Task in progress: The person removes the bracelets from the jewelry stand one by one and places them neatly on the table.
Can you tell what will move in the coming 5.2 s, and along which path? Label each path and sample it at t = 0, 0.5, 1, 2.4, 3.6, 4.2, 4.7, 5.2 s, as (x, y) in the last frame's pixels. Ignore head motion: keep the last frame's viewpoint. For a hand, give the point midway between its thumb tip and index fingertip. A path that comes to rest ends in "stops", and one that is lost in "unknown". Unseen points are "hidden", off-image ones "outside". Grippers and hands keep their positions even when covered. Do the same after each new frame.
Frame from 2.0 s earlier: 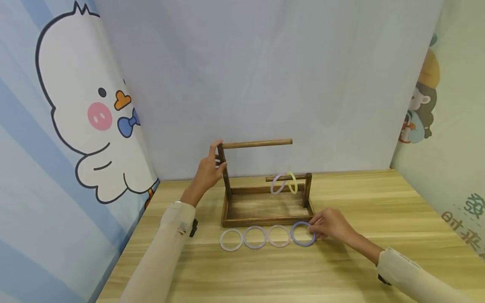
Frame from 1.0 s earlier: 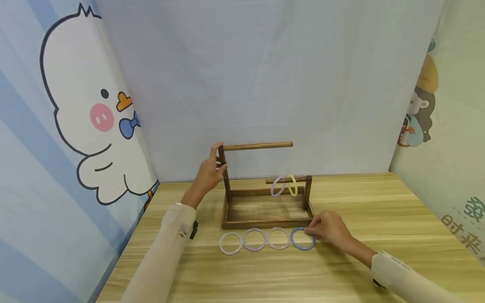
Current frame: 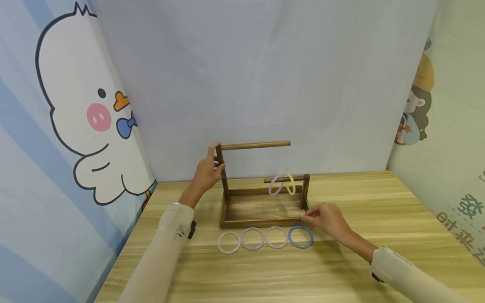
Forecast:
light purple bracelet: (277, 185) (277, 185) (277, 185) (275, 185) (273, 184) (265, 186) (261, 187) (257, 193)
right hand: (296, 214) (288, 205) (276, 199) (261, 192) (265, 190) (262, 189) (261, 190) (259, 194)

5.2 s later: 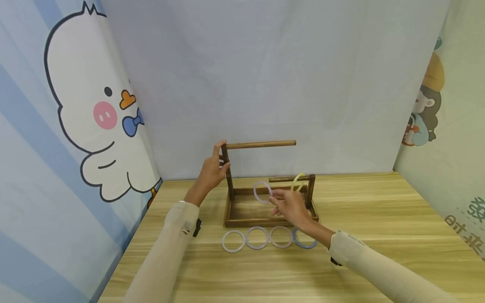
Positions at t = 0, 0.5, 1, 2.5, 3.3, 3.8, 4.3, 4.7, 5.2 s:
light purple bracelet: (263, 193) (258, 199) (253, 209) (245, 240) (243, 253) (242, 256) (242, 258) stops
right hand: (265, 194) (261, 198) (257, 207) (250, 234) (249, 243) (249, 250) stops

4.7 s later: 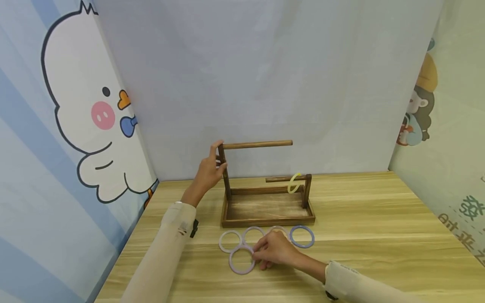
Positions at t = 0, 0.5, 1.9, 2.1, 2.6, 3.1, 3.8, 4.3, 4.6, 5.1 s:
right hand: (249, 250) (249, 251) (255, 243) (258, 241) (266, 231) (274, 223) (280, 206) (283, 201) (286, 197) (288, 191)

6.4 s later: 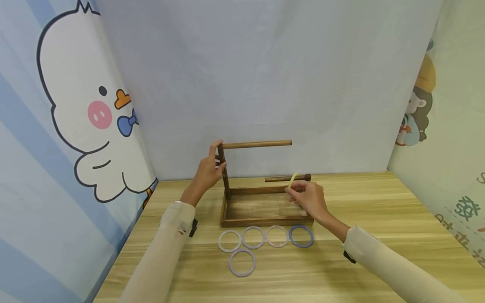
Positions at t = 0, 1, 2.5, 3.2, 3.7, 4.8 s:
yellow bracelet: (292, 183) (278, 184) (263, 190) (264, 210) (264, 225) (263, 249)
right hand: (281, 187) (275, 190) (267, 189) (269, 205) (270, 218) (268, 239)

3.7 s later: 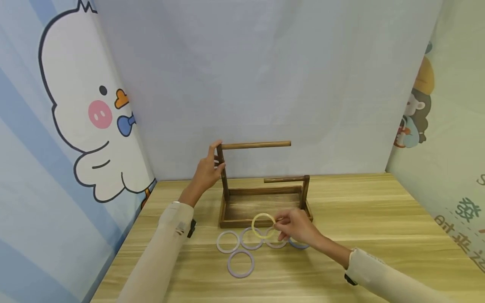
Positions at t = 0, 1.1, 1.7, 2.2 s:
yellow bracelet: (264, 226) (263, 250) (265, 254) (265, 256)
right hand: (269, 219) (268, 240) (270, 243) (270, 245)

